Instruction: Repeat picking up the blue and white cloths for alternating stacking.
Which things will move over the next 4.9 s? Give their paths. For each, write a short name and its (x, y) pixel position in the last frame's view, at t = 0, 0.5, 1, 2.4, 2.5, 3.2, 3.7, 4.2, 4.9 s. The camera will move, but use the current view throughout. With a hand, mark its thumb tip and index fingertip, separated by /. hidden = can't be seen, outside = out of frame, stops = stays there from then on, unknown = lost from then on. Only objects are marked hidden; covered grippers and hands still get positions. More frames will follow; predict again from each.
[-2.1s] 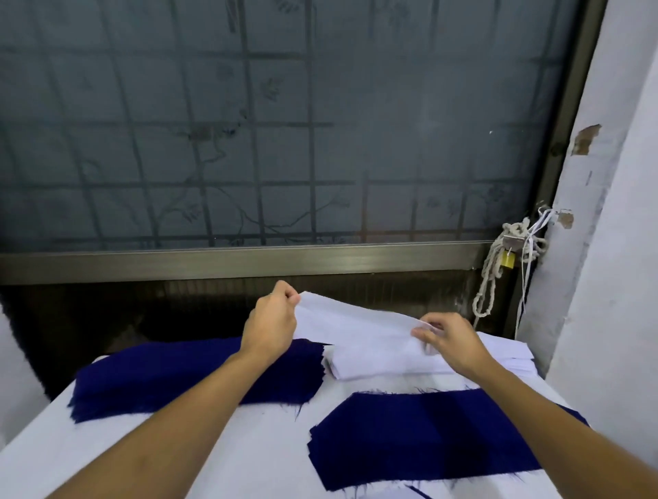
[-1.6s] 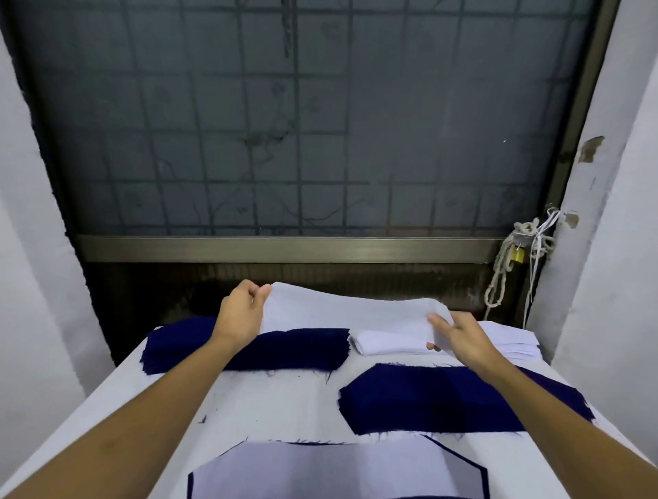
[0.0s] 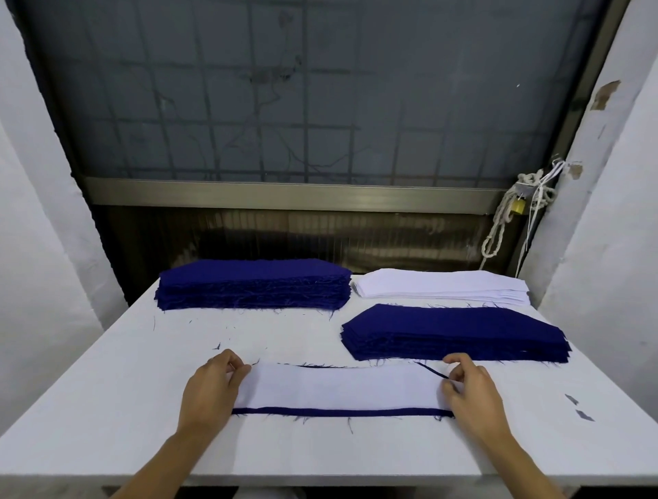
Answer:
white cloth piece: (344, 388) (342, 388) (330, 381) (330, 381) (330, 381) (330, 381) (330, 381) (330, 381) hidden
blue cloth piece: (255, 270) (255, 270) (255, 270) (265, 263) (265, 266) (266, 259) (297, 257) (330, 336) (336, 390)
left hand: (245, 366)/(240, 374) (243, 363)/(245, 353) (240, 267)/(237, 266) (276, 260)/(277, 245) (281, 255)/(280, 246) (219, 251)/(221, 247) (211, 237)/(218, 239) (227, 313)/(232, 320) (232, 371)/(237, 375)
right hand: (449, 385)/(443, 367) (446, 362)/(434, 371) (367, 282)/(360, 287) (279, 253)/(275, 249) (281, 252)/(278, 249) (325, 240)/(324, 239) (372, 240)/(370, 238) (405, 315)/(401, 315) (419, 364)/(420, 366)

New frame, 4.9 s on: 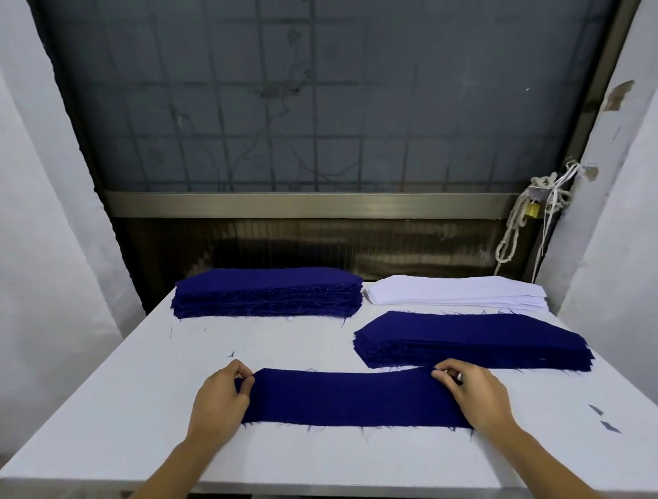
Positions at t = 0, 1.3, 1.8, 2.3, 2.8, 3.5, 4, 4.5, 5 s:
blue cloth piece: (350, 398) (365, 372) (450, 321) (458, 330) stops
blue cloth piece: (267, 278) (267, 278) (267, 278) (267, 278) (267, 278) (267, 278) (278, 270) (285, 259) (312, 299)
left hand: (246, 379)/(251, 383) (264, 346)/(265, 355) (352, 301)/(358, 289) (372, 329)/(371, 328) (308, 278)/(314, 280) (278, 275)/(275, 277) (280, 273)/(276, 266) (232, 256)/(232, 255) (244, 281)/(239, 283)
right hand: (433, 372)/(434, 375) (465, 360)/(468, 356) (562, 315)/(540, 314) (575, 338)/(557, 333) (465, 294)/(456, 291) (335, 269)/(333, 262) (310, 270)/(309, 262) (355, 256)/(355, 260) (400, 296)/(386, 299)

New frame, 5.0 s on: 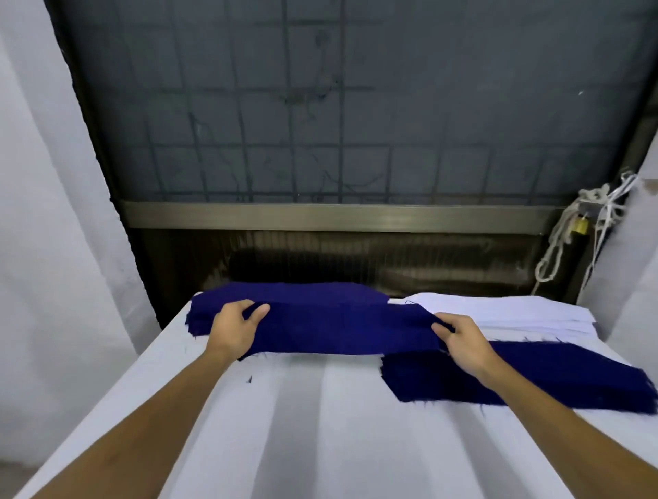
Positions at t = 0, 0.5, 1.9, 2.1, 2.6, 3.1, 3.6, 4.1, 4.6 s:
blue cloth piece: (339, 328) (382, 430) (389, 459) stops
white cloth piece: (501, 311) (501, 311) (501, 311) (501, 311) (501, 311) (501, 311) (498, 308) (484, 300) (404, 298)
left hand: (264, 305)/(258, 306) (286, 384)/(279, 401) (322, 359)/(313, 353) (365, 321)/(360, 323) (423, 303)/(411, 298) (426, 304)/(420, 298) (440, 309)/(431, 283) (420, 285)/(423, 273) (343, 268)/(347, 268)
right hand: (437, 326)/(421, 330) (499, 432)/(482, 431) (516, 386)/(507, 394) (500, 340)/(493, 346) (459, 312)/(458, 314) (449, 310)/(454, 312) (449, 305)/(458, 289) (452, 291)/(453, 293) (448, 304)/(446, 307)

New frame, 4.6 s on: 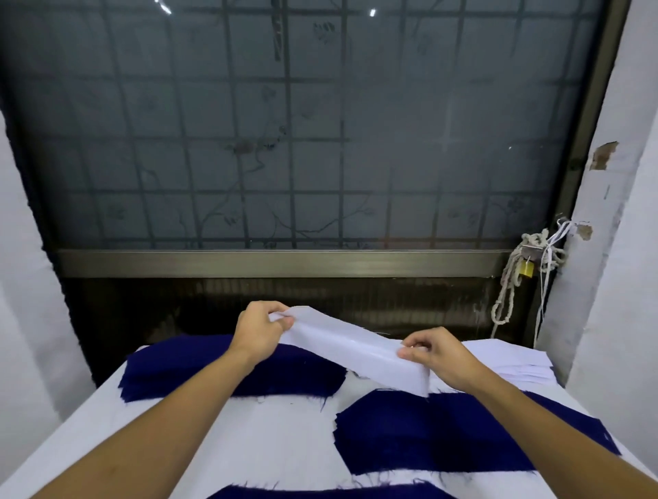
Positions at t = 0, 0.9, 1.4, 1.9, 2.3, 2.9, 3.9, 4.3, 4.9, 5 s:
white cloth piece: (352, 348) (324, 446) outside outside outside outside stops
white cloth piece: (488, 355) (488, 355) (488, 355) (488, 355) (488, 355) (488, 355) (488, 355) (454, 325) (419, 326) (405, 323)
left hand: (289, 316)/(293, 316) (192, 420)/(189, 417) (186, 490)/outside outside outside (296, 378)/(292, 376) (391, 351)/(382, 349) (404, 348)/(401, 338) (353, 309)/(364, 303) (344, 302)/(355, 297)
right hand: (397, 352)/(396, 355) (426, 430)/(433, 450) (436, 473)/(448, 494) (437, 491)/outside (448, 488)/outside (447, 377)/(451, 393) (402, 357)/(409, 348) (405, 350)/(410, 326) (425, 334)/(429, 336) (423, 332)/(429, 333)

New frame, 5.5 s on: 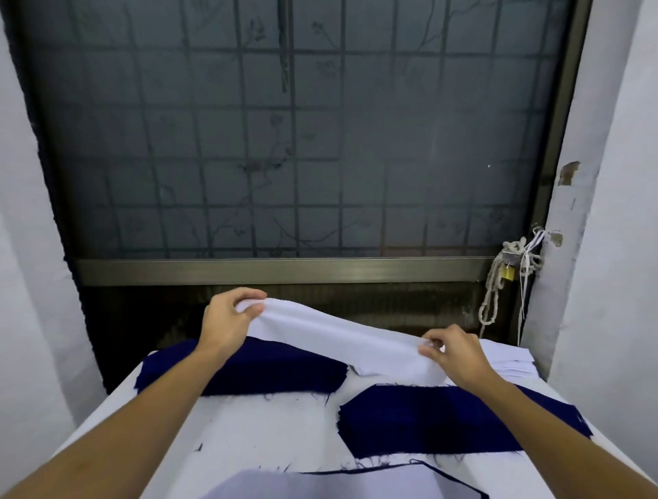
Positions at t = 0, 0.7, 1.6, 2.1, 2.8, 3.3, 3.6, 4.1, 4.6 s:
white cloth piece: (344, 343) (306, 462) (326, 466) outside outside outside stops
left hand: (257, 307)/(260, 296) (218, 394)/(220, 399) (203, 432)/(206, 432) (198, 491)/(203, 493) (210, 484)/(214, 469) (221, 352)/(220, 356) (240, 349)/(233, 345) (245, 352)/(247, 349) (247, 348)/(248, 333)
right hand: (419, 352)/(419, 351) (375, 465)/(395, 471) (433, 455)/(433, 444) (442, 481)/(441, 478) (456, 474)/(441, 468) (360, 366)/(352, 367) (328, 345)/(321, 347) (292, 346)/(293, 325) (276, 342)/(275, 333)

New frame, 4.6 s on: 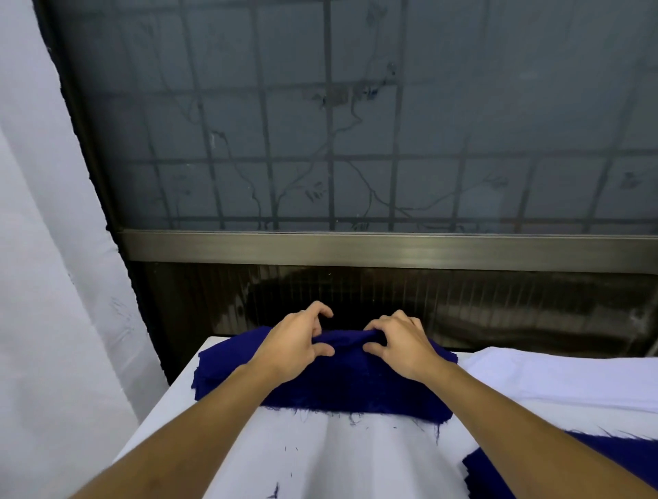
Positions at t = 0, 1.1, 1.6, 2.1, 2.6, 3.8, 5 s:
blue cloth piece: (334, 350) (414, 404) outside outside outside outside outside
left hand: (331, 350)/(332, 330) (275, 355)/(271, 349) (303, 490)/outside outside outside (418, 423)/(449, 426) (476, 446)/(484, 451)
right hand: (365, 341)/(361, 329) (551, 385)/(536, 390) outside outside outside outside outside

